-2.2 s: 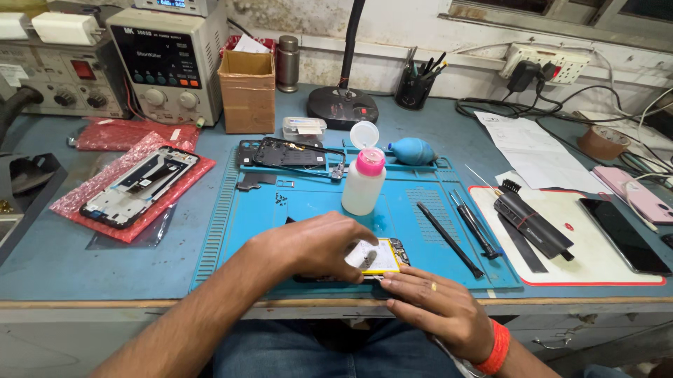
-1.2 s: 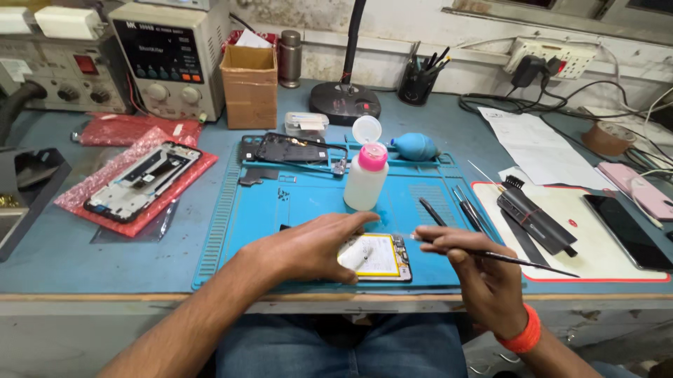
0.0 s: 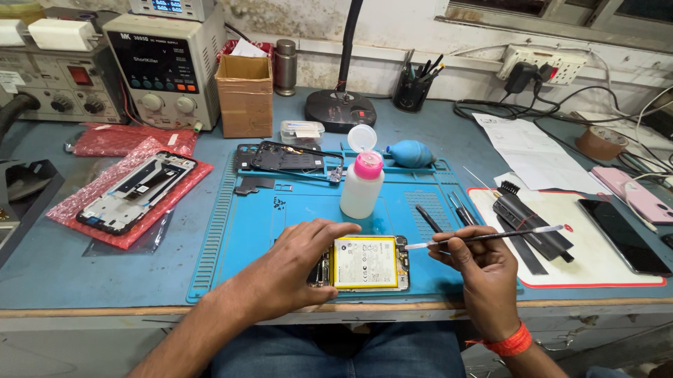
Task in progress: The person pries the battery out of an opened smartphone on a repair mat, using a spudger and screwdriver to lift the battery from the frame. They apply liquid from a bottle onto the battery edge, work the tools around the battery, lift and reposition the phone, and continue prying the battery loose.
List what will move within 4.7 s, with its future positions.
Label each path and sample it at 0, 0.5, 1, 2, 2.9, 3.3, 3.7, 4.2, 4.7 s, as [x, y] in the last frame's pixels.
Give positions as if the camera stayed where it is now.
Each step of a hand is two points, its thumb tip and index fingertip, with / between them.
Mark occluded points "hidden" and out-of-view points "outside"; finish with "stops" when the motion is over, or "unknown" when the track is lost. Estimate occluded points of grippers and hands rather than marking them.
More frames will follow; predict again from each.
thin metal pry tool with dark grip: [485, 237] [454, 253] [434, 234] [419, 239] [445, 247] [423, 241] [418, 249] [406, 261] [404, 248]
left hand: [329, 297]/[354, 229] [342, 301]/[354, 249] [343, 293]/[356, 244] [344, 293]/[356, 241] [340, 287]/[358, 243] [341, 295]/[371, 246] [340, 291]/[368, 239] [338, 299]/[374, 242] [329, 285]/[364, 212]
right hand: [455, 239]/[452, 236] [423, 271]/[424, 265] [409, 265]/[410, 260] [398, 270]/[404, 266] [414, 271]/[416, 264] [393, 270]/[393, 262] [391, 276]/[392, 269] [388, 286]/[384, 278] [371, 273]/[374, 266]

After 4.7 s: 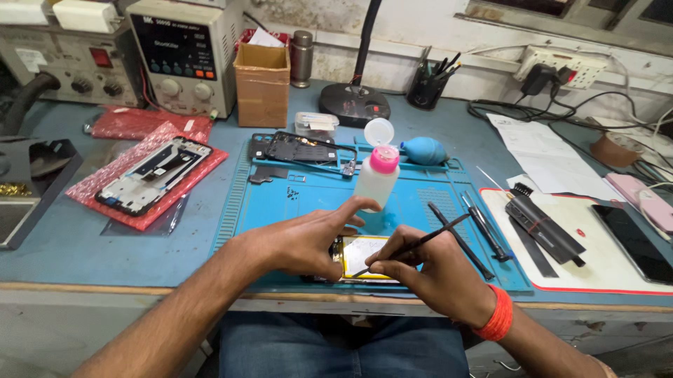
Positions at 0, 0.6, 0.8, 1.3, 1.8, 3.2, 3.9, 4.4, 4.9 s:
opened smartphone with yellow-edged battery: [350, 258] [349, 257] [359, 257] [357, 256] [365, 256] [372, 257] [373, 257] [374, 258] [359, 254]
thin metal pry tool with dark grip: [413, 245] [386, 257] [400, 337] [397, 341] [418, 340] [409, 353] [399, 346] [403, 342] [386, 339]
left hand: [337, 278]/[374, 207] [343, 280]/[382, 215] [349, 282]/[383, 220] [349, 284]/[385, 233] [348, 279]/[383, 223] [363, 281]/[387, 222] [367, 287]/[394, 222] [362, 294]/[397, 233] [335, 278]/[390, 236]
right hand: [379, 268]/[382, 261] [370, 275]/[370, 267] [379, 316]/[366, 301] [369, 310]/[356, 295] [381, 303]/[370, 290] [392, 324]/[379, 300] [381, 321]/[371, 298] [383, 318]/[369, 293] [365, 314]/[356, 293]

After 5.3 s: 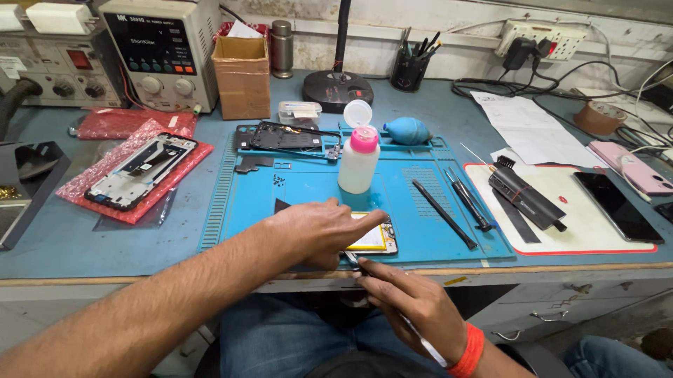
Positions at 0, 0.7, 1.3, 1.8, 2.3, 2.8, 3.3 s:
thin metal pry tool with dark grip: [400, 313] [433, 274] [421, 289] [428, 304] [424, 318] [424, 317] [426, 296]
left hand: [328, 254]/[379, 217] [328, 249]/[363, 215] [318, 254]/[351, 206] [309, 269]/[325, 198] [341, 273]/[352, 211] [353, 280]/[375, 219] [355, 277]/[375, 219]
right hand: [376, 298]/[362, 277] [399, 269]/[391, 251] [383, 270]/[373, 255] [390, 287]/[381, 269] [387, 296]/[379, 276] [382, 296]/[376, 275] [389, 286]/[380, 268]

